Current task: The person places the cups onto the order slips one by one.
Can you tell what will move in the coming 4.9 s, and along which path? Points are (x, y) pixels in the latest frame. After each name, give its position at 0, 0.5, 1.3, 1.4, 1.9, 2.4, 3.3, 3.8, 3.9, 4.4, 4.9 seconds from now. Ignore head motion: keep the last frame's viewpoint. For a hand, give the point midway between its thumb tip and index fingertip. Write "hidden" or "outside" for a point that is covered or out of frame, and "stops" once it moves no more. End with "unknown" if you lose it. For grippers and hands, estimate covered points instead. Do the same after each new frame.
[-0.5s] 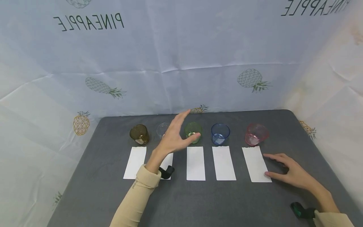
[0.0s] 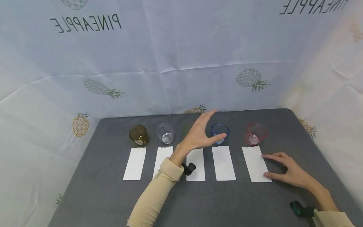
pink glass cup: (256, 134) (256, 134) (257, 132) (256, 133) (257, 134) (262, 133) (262, 141) (261, 149) (262, 151) (260, 155) (261, 156)
left hand: (222, 122) (249, 126) (260, 131) (259, 131) (260, 133) (265, 133) (263, 141) (263, 151) (264, 153) (263, 157) (263, 157)

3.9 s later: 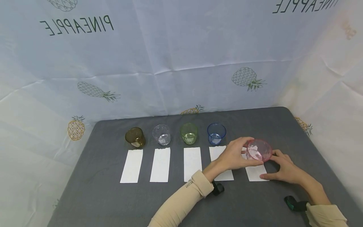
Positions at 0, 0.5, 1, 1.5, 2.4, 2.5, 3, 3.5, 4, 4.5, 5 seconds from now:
left hand: (260, 153) (260, 156) (260, 156) (262, 156) (262, 156) (261, 155) (255, 147) (239, 134) (228, 127) (224, 127) (222, 129)
right hand: (264, 170) (264, 170) (264, 170) (264, 170) (264, 170) (264, 170) (266, 165) (271, 157) (264, 154) (246, 154) (230, 157)

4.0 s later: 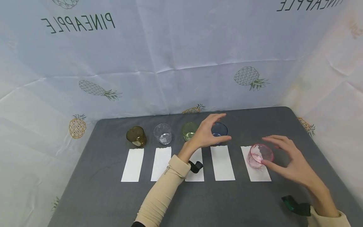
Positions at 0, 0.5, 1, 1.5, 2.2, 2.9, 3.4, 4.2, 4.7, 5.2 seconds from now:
left hand: (229, 127) (225, 126) (224, 129) stops
right hand: (266, 154) (248, 154) (232, 157) (223, 163) (224, 165) stops

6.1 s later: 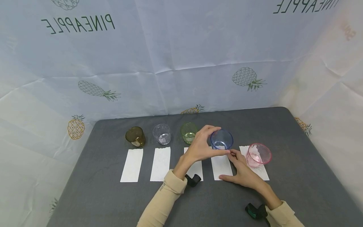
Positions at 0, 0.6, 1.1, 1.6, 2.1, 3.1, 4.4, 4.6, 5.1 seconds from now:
blue glass cup: (221, 141) (223, 146) (221, 150) (222, 154) stops
left hand: (226, 141) (227, 147) (226, 150) (227, 155) (227, 155) (227, 154) (223, 151) (219, 149) (204, 141)

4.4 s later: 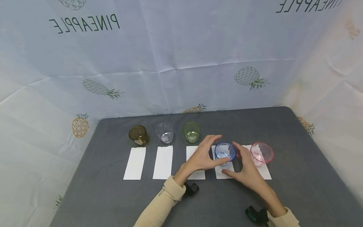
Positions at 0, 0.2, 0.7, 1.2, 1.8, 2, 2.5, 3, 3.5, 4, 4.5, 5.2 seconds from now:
left hand: (226, 149) (221, 147) (206, 139) (196, 132) (192, 128) stops
right hand: (229, 159) (228, 158) (225, 158) (213, 155) (194, 155) (191, 156) (191, 160) (194, 163) (197, 163) (197, 165) unknown

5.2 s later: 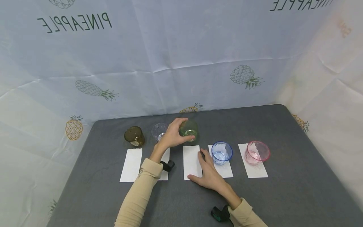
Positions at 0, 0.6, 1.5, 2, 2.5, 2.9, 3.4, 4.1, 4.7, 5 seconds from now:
green glass cup: (188, 131) (188, 129) (191, 134) (192, 141) (191, 147) (190, 151) stops
left hand: (191, 129) (191, 128) (193, 135) (194, 142) (194, 148) (193, 152) stops

